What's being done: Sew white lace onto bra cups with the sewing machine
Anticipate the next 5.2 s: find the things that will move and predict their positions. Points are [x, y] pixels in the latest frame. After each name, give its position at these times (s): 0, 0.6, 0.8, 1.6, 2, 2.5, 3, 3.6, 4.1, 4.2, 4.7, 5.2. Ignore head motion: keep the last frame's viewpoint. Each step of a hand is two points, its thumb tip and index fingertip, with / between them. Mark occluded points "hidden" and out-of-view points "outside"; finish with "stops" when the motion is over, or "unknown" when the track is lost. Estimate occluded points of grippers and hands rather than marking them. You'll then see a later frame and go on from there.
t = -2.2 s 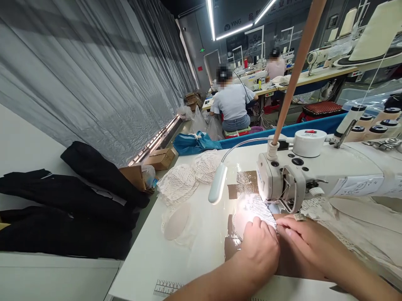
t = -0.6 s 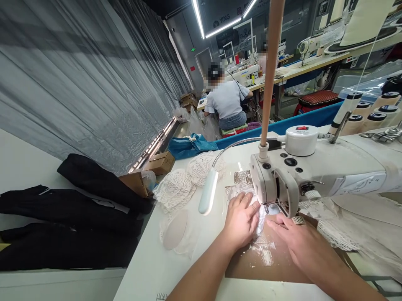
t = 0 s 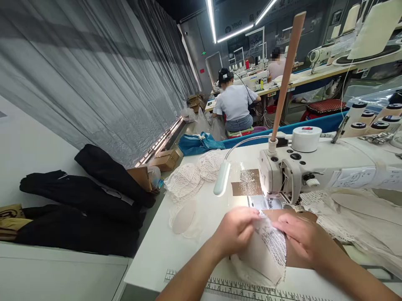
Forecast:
bra cup with white lace: [261, 249] [260, 246] [257, 244] [262, 238] [258, 229] [256, 225] [253, 224] [253, 224] [255, 225] [255, 224] [249, 207] [247, 199]
left hand: [253, 230]/[267, 224] [262, 216]/[250, 210] [248, 204]/[247, 202] [266, 224]/[271, 210] [260, 222]/[269, 211] [264, 225]/[260, 228] [268, 237]/[275, 233] [269, 238]/[277, 232] [265, 235]/[274, 223] [265, 235]/[274, 222] [265, 222]/[272, 215] [260, 209]/[268, 204]

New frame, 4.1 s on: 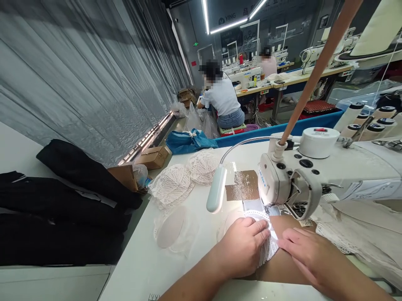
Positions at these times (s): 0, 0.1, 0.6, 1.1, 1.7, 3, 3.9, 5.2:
bra cup with white lace: [251, 236] [251, 235] [245, 214] [242, 206] [247, 222] [256, 245] [255, 243] [253, 229]
left hand: [263, 248]/[273, 234] [263, 248]/[273, 232] [263, 233]/[270, 224] [257, 217]/[265, 211] [256, 223]/[256, 216] [270, 241]/[267, 223] [260, 235]/[265, 227] [261, 235]/[270, 222]
right hand: [293, 249]/[283, 255] [292, 248]/[284, 255] [290, 235]/[271, 227] [291, 231]/[268, 218] [287, 231]/[267, 220] [283, 239]/[271, 239] [283, 248]/[276, 253] [287, 231]/[269, 220]

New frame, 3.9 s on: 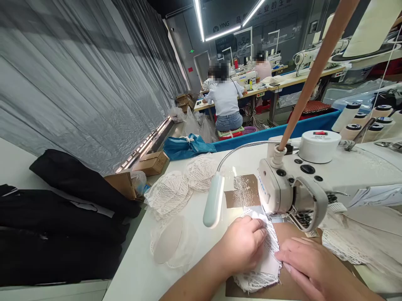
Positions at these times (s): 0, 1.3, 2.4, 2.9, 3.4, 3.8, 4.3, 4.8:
bra cup with white lace: [259, 255] [256, 239] [249, 222] [248, 218] [250, 221] stops
left hand: [263, 246]/[268, 236] [264, 246]/[273, 230] [265, 233]/[269, 221] [269, 246]/[274, 234] [274, 243]/[275, 228] [271, 251]/[266, 242] [272, 260]/[263, 247] [263, 259]/[269, 247]
right hand: [289, 260]/[282, 266] [292, 241]/[272, 228] [292, 241]/[273, 227] [290, 243]/[267, 229] [295, 242]/[274, 230] [295, 244]/[273, 230] [290, 246]/[275, 239] [284, 241]/[282, 250]

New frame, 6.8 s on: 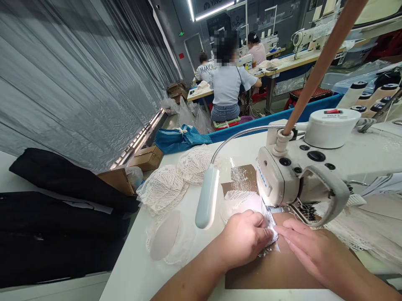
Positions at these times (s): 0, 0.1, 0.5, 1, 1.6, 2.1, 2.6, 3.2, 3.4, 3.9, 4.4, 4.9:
bra cup with white lace: [250, 212] [250, 212] [249, 212] [250, 213] [246, 206] [245, 205] [244, 203] [245, 204] [245, 205] [242, 199] [237, 196] [229, 196]
left hand: [274, 238]/[267, 240] [274, 239]/[270, 239] [271, 239]/[263, 239] [273, 239]/[266, 239] [268, 227]/[267, 222] [267, 230]/[267, 220] [262, 219]/[263, 226] [267, 233]/[263, 230] [269, 242]/[271, 229] [265, 226]/[267, 217] [256, 215]/[257, 202] [231, 217]/[225, 193]
right hand: [295, 236]/[275, 230] [295, 238]/[273, 231] [294, 237]/[274, 230] [293, 235]/[273, 229] [295, 232]/[270, 222] [295, 234]/[270, 225] [283, 223]/[271, 214] [282, 230]/[275, 234] [289, 237]/[274, 232] [292, 230]/[269, 215] [291, 231]/[269, 219] [290, 232]/[271, 227]

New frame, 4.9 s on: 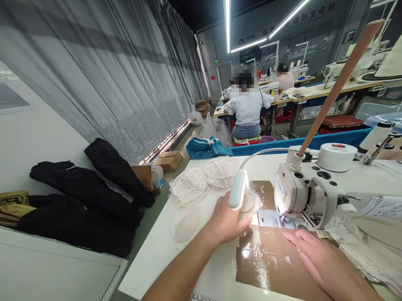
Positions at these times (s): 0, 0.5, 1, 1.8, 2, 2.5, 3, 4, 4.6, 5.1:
bra cup with white lace: [187, 225] [199, 248] [287, 263] [288, 268] [287, 265] [288, 265] [277, 257] [266, 249] [265, 247] [265, 246]
left hand: [248, 217]/[245, 197] [204, 249]/[206, 237] [299, 289]/[291, 265] [278, 237]/[276, 236] [272, 226]/[274, 229] [287, 255]/[286, 232] [279, 247]/[282, 223] [284, 255]/[287, 236] [282, 253]/[277, 243] [281, 253]/[285, 238]
right hand: [302, 246]/[284, 239] [301, 270]/[291, 276] [297, 261]/[286, 247] [298, 258]/[300, 267] [299, 257]/[301, 269] [296, 250]/[285, 234] [293, 244]/[287, 233] [304, 247]/[285, 236] [305, 249]/[283, 237] [308, 251]/[286, 242]

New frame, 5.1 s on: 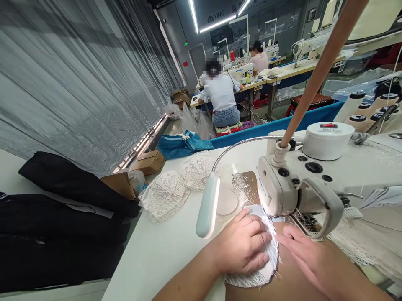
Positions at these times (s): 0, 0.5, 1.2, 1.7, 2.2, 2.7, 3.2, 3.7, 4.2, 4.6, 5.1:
bra cup with white lace: [254, 248] [255, 249] [255, 245] [255, 246] [254, 237] [252, 228] [252, 226] [252, 226] [251, 225] [252, 221] [250, 219]
left hand: [271, 260]/[273, 239] [273, 265]/[275, 240] [272, 248]/[273, 230] [273, 251]/[276, 232] [269, 239]/[274, 227] [265, 234]/[268, 220] [268, 250]/[259, 241] [263, 242]/[259, 239] [267, 250]/[274, 231] [270, 246]/[272, 226] [266, 248]/[271, 235]
right hand: [298, 246]/[276, 239] [296, 245]/[273, 232] [295, 233]/[275, 222] [295, 239]/[274, 226] [297, 243]/[273, 227] unknown

